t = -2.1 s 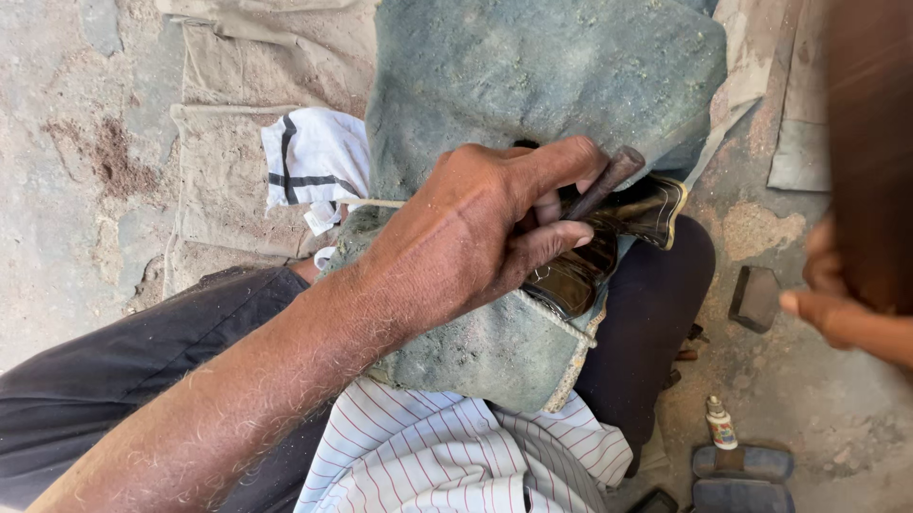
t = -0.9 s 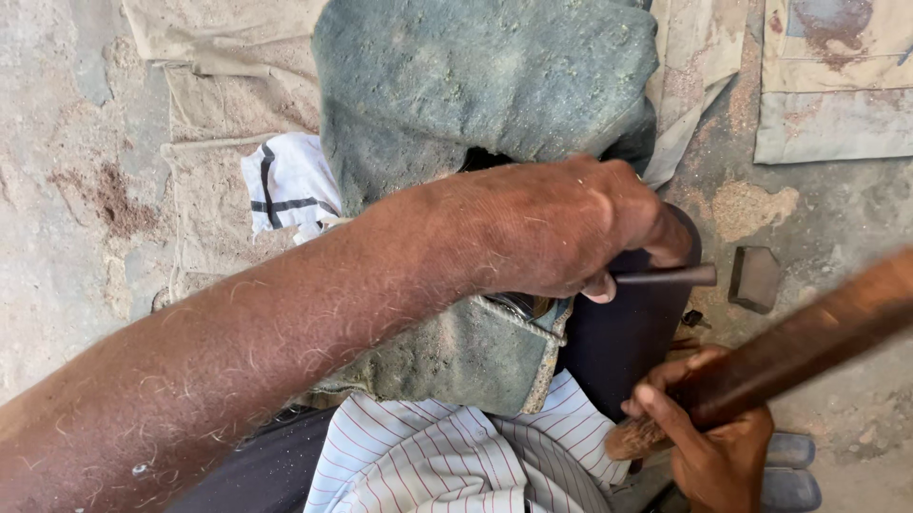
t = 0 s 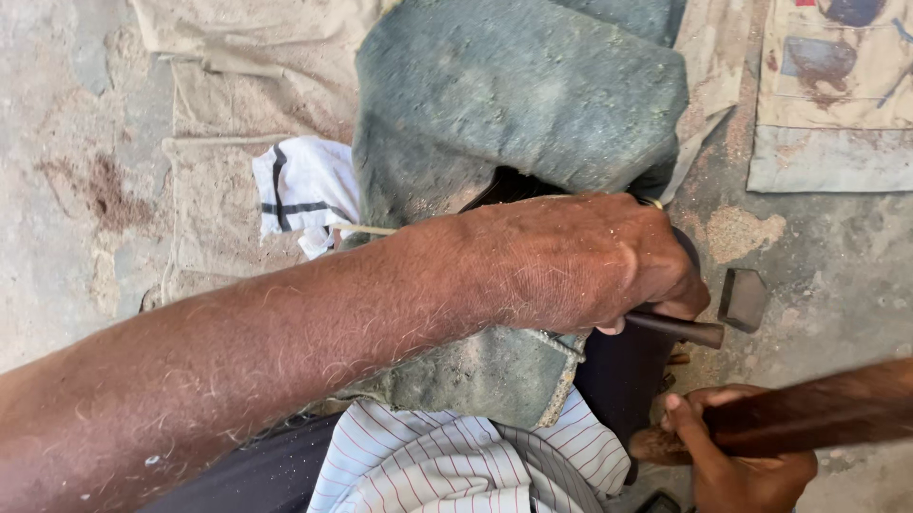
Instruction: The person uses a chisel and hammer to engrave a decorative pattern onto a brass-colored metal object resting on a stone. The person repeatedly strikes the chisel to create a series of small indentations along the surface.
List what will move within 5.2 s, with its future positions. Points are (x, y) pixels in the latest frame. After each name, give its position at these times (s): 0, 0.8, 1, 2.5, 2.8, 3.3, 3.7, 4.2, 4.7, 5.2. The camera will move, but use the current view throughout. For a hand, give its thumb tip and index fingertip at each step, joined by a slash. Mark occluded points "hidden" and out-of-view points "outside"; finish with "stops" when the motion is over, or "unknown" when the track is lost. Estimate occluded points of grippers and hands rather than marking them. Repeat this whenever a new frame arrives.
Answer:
metal chisel: (659, 325) (623, 313) (620, 319) (653, 260) (672, 293) (670, 355) (728, 255) (686, 307) (689, 288) (681, 287)
wooden mallet stick: (799, 416) (811, 393) (734, 358) (791, 217) (854, 302) (796, 400) (823, 451) (720, 389) (706, 367) (771, 343)
left hand: (639, 307)/(682, 297) (588, 333)/(650, 294) (606, 339)/(657, 298) (636, 303)/(660, 240) (654, 327)/(693, 272) (634, 370)/(696, 347) (683, 302)/(741, 273) (646, 323)/(687, 290) (647, 280)/(654, 287) (648, 276)/(665, 280)
right hand: (674, 402)/(701, 399) (707, 390)/(727, 387) (689, 406)/(707, 392) (783, 333)/(789, 294) (760, 373)/(780, 342) (688, 405)/(713, 399) (687, 403)/(725, 403) (636, 421)/(665, 393) (652, 410)/(669, 383) (687, 391)/(702, 372)

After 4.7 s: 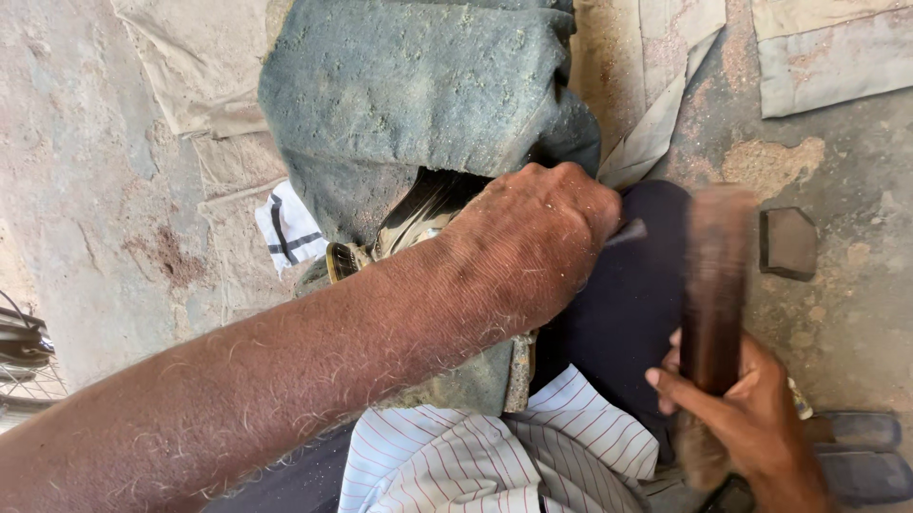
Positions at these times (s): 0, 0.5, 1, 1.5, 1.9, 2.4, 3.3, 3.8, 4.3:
metal chisel: (619, 237) (610, 238) (612, 283) (609, 282) (604, 279) (599, 268) (590, 276) (584, 268) (577, 276)
wooden mallet stick: (713, 321) (782, 282) (782, 392) (785, 417) (748, 374) (728, 353) (811, 395) (824, 377) (816, 419)
left hand: (571, 237)/(585, 243) (569, 233)/(594, 233) (576, 265)/(589, 270) (573, 277)/(612, 269) (566, 293)/(632, 255) (560, 295)/(628, 253) (542, 297)/(620, 261) (541, 291)/(607, 251) (533, 298)/(621, 274)
right hand: (657, 377)/(674, 345) (691, 351)/(705, 327) (674, 394)/(699, 385) (684, 413)/(680, 394) (651, 406)/(672, 390) (655, 404)/(672, 391) (673, 408)/(690, 405) (686, 398)/(700, 396) (699, 424)/(698, 400)

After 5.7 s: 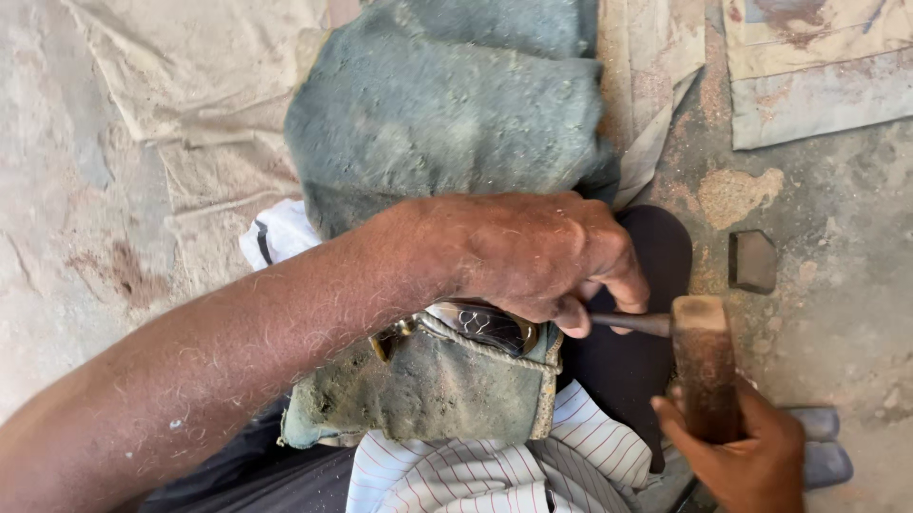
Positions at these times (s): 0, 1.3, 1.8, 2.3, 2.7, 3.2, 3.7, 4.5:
metal chisel: (623, 321) (651, 229) (643, 214) (636, 216) (630, 241) (608, 285) (609, 300) (590, 290)
wooden mallet stick: (705, 368) (773, 250) (791, 220) (897, 226) (813, 281) (686, 338) (771, 339) (801, 243)
left hand: (589, 339)/(647, 306) (628, 259)/(660, 210) (614, 244)/(651, 196) (621, 252)/(637, 204) (619, 278)/(631, 233) (585, 325)/(623, 264) (594, 336)/(639, 271) (585, 325)/(595, 274)
right hand: (677, 404)/(698, 395) (710, 331)/(732, 295) (758, 310)/(779, 267) (799, 272)/(847, 191) (752, 323)/(788, 270) (637, 397)/(659, 341) (691, 407)/(729, 353) (731, 330)/(737, 285)

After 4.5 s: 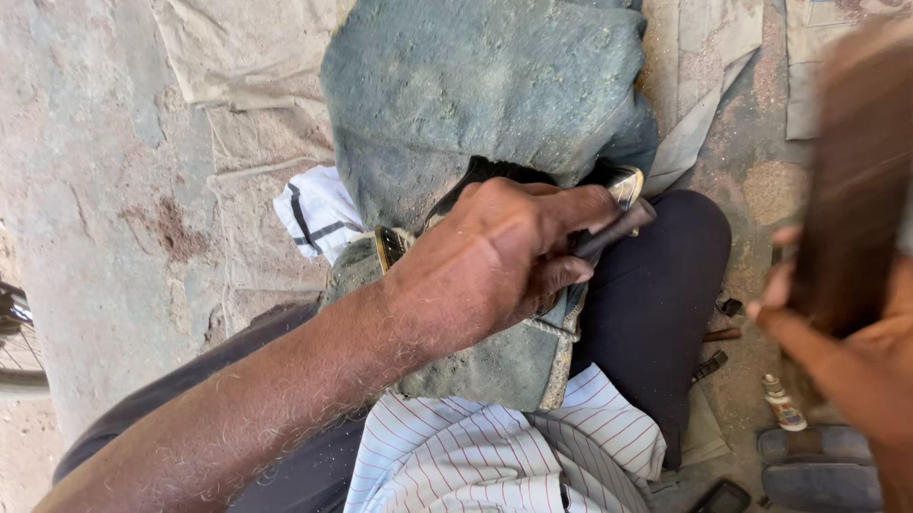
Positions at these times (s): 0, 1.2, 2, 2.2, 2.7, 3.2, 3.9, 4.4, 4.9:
metal chisel: (606, 235) (587, 236) (616, 335) (602, 352) (601, 238) (590, 235) (510, 236) (555, 236) (597, 250)
wooden mallet stick: (852, 214) (823, 170) (805, 423) (730, 415) (850, 302) (869, 209) outside (891, 282) (875, 245)
left hand: (598, 271)/(613, 220) (588, 283)/(592, 224) (589, 306)/(627, 311) (577, 319)/(631, 318) (580, 277)/(626, 207) (573, 274)/(601, 204) (530, 271)/(502, 243) (553, 276)/(553, 212) (579, 289)/(603, 227)
right hand: (763, 309)/(774, 260) (782, 320)/(809, 290) (686, 404)/(681, 400) (674, 408)/(702, 412) (727, 360)/(761, 324) (759, 306)/(769, 254) (811, 145)/(809, 110) (817, 253)/(857, 199) (788, 367)/(807, 332)

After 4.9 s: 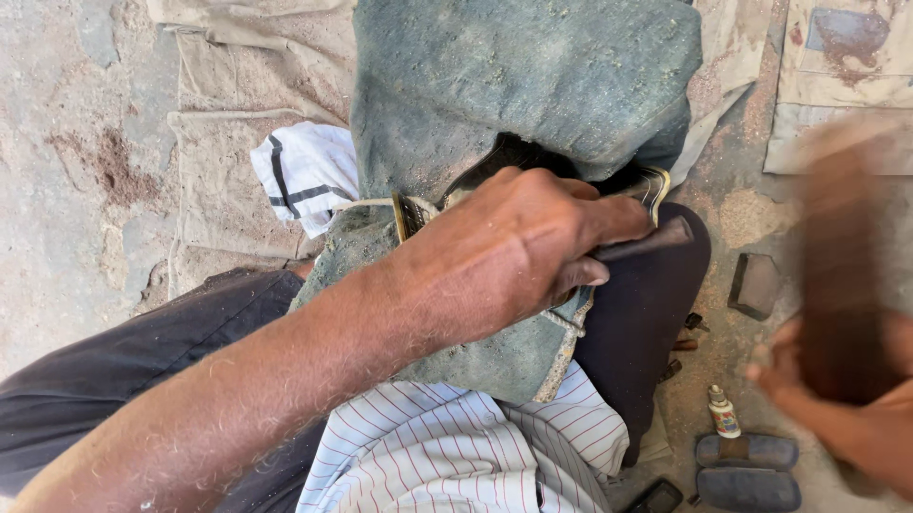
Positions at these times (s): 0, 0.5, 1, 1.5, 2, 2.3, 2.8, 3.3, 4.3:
metal chisel: (635, 247) (628, 246) (611, 227) (583, 217) (602, 244) (604, 233) (629, 247) (607, 234) (650, 253)
wooden mallet stick: (842, 278) (829, 396) (853, 225) outside (773, 256) (769, 241) (890, 262) (777, 230) (785, 269)
left hand: (611, 283)/(643, 225) (607, 281)/(660, 216) (599, 264)/(624, 207) (583, 258)/(577, 211) (598, 276)/(619, 215) (601, 275)/(613, 217) (618, 285)/(639, 216) (600, 267)/(592, 235) (635, 298)/(657, 238)
right hand: (751, 380)/(771, 350) (734, 386)/(755, 366) (758, 335)/(782, 309) (802, 279)/(836, 249) (783, 319)/(825, 323) (767, 339)/(801, 319) (793, 332)/(815, 299) (796, 300)/(831, 289) (772, 362)/(801, 346)

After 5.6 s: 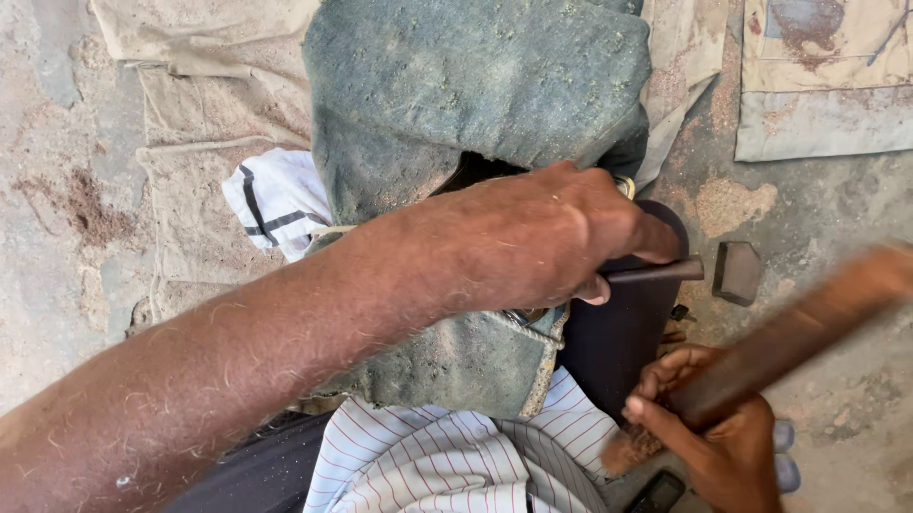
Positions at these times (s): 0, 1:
metal chisel: (642, 274) (632, 325)
wooden mallet stick: (763, 356) (808, 429)
left hand: (606, 297)/(670, 255) (615, 297)/(677, 320)
right hand: (646, 402)/(671, 365) (660, 398)/(691, 396)

